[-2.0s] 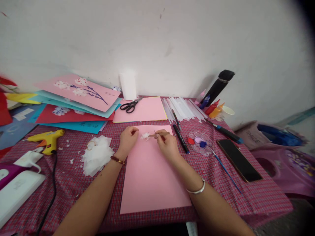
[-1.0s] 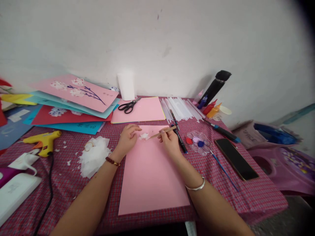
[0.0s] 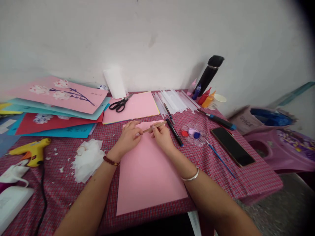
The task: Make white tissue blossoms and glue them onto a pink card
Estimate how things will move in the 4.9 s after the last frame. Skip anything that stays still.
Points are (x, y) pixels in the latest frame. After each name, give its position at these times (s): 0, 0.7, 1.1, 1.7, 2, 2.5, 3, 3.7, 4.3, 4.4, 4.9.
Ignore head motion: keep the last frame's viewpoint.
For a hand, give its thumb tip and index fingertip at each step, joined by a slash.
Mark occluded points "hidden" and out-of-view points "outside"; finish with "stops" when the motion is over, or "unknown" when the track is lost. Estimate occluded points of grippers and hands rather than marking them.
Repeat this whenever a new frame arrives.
left hand: (139, 135)/(142, 135) (137, 132)/(138, 134) (137, 133)/(138, 135) (136, 133)/(138, 135) (135, 131)/(139, 132) (104, 123)/(105, 119) (86, 145)/(89, 145) (78, 146)/(77, 155) (87, 168)/(92, 159) (88, 163)/(91, 162) (71, 151)/(74, 155)

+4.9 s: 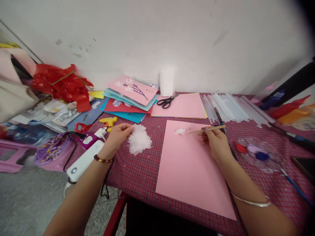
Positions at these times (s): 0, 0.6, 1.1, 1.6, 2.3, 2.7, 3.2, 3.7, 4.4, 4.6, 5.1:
white tissue square: hidden hidden hidden hidden hidden (145, 156) (145, 158) (144, 156) (177, 125) (175, 127) (178, 131)
left hand: (134, 128)/(134, 131) (138, 137)/(138, 139) (136, 140)/(139, 140) (135, 137)/(134, 135) (133, 134)/(131, 141) (140, 156)/(142, 157) (140, 162)/(145, 159) (141, 154)/(142, 158) (176, 127)/(173, 127) (173, 128)/(172, 129) (176, 131)/(176, 132)

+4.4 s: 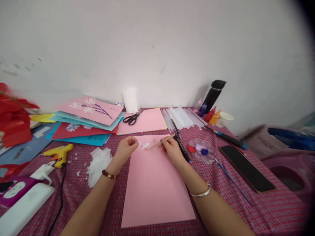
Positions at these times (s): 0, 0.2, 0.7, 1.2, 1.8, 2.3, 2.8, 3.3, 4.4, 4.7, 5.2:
white tissue square: (140, 141) (139, 143) (142, 146) (151, 147) (147, 146) (147, 145) (147, 145) (149, 143) hidden hidden hidden
left hand: (139, 143)/(137, 143) (138, 145)/(137, 145) (140, 147)/(140, 148) (148, 148)/(148, 150) (140, 141)/(143, 140) (140, 145)/(142, 143) (145, 148)/(144, 143) (145, 147)/(148, 150) (147, 144)/(148, 149) (150, 145)/(148, 149) (148, 142)/(148, 146)

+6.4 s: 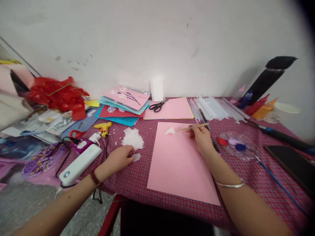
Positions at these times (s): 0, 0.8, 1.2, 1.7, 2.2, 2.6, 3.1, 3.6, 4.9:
thin wooden stick: (192, 127) (187, 128) (179, 130) (179, 130) (180, 128) (188, 127) (190, 127) (188, 128) (187, 129)
white tissue square: (136, 157) (165, 127) (162, 131) (162, 130) (168, 131) (171, 130) (164, 130) (171, 130) (170, 131)
left hand: (135, 156)/(133, 155) (164, 126)/(163, 128) (162, 129)/(161, 132) (161, 130)/(161, 131) (165, 132)/(167, 133) (170, 133)/(167, 134) (162, 129)/(164, 131) (168, 131)/(170, 127) (162, 124)/(163, 123)
right hand: (193, 125)/(191, 126) (188, 125)/(186, 128) (179, 130)/(176, 130) (178, 129)/(175, 130) (181, 127)/(178, 127) (188, 126)/(185, 127) (190, 125)/(188, 126) (187, 126)/(184, 127) (186, 127)/(184, 129)

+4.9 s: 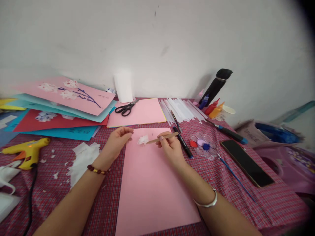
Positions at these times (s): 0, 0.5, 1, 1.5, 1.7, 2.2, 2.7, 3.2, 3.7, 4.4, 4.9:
thin wooden stick: (162, 138) (161, 137) (161, 137) (161, 137) (161, 137) (162, 138) (163, 137) (142, 154) (144, 154) (145, 155) (153, 147)
white tissue square: hidden hidden hidden hidden hidden hidden (90, 157) (130, 164) (133, 162) (135, 161) (142, 153)
white tissue square: hidden hidden hidden hidden hidden hidden hidden hidden hidden (132, 170) (104, 169)
left hand: (132, 135)/(133, 132) (104, 134)/(105, 132) (97, 170)/(96, 162) (95, 163)/(97, 159) (93, 159)/(94, 160) (94, 165)/(102, 158) (87, 159)/(88, 163) (129, 169)/(127, 172) (132, 166)/(128, 172) (133, 166)/(132, 175) (103, 164)/(104, 160)
right hand: (161, 137)/(159, 138) (159, 137)/(158, 137) (159, 137)/(157, 137) (159, 136)/(156, 137) (160, 137)/(157, 137) (160, 137)/(158, 138) (161, 137)/(159, 138) (139, 161)/(141, 156) (140, 161)/(143, 159) (139, 163)/(140, 159) (147, 154)/(149, 150)

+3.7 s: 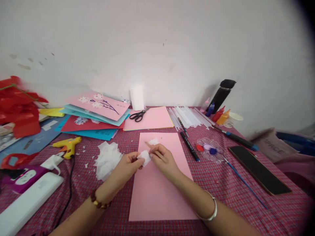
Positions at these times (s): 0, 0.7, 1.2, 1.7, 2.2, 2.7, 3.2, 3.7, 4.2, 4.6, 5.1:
thin wooden stick: (154, 150) (155, 152) (161, 146) (171, 135) (164, 143) (166, 140) (165, 142) (159, 145) (165, 143) (165, 140) (167, 140)
white tissue square: (145, 157) (147, 157) (152, 150) (145, 136) (146, 145) (152, 143) (154, 142) (153, 141) stops
white tissue square: hidden (145, 161) (123, 161) (122, 160) (122, 160) hidden hidden hidden hidden hidden hidden
left hand: (144, 159)/(141, 165) (145, 160)/(144, 168) (122, 157)/(122, 156) (144, 136)/(141, 137) (144, 144)/(145, 145) (150, 143)/(150, 139) (150, 142)/(151, 140) (146, 139)/(148, 139) (144, 135)/(144, 135) (145, 137)/(143, 138) (132, 128)/(131, 129)
right hand: (151, 155)/(153, 154) (149, 158)/(151, 155) (156, 151)/(158, 148) (172, 136)/(166, 135) (163, 141)/(159, 143) (164, 139)/(160, 140) (163, 141)/(158, 143) (157, 145)/(153, 146) (165, 139)/(161, 143) (167, 137)/(162, 140) (170, 136)/(165, 139)

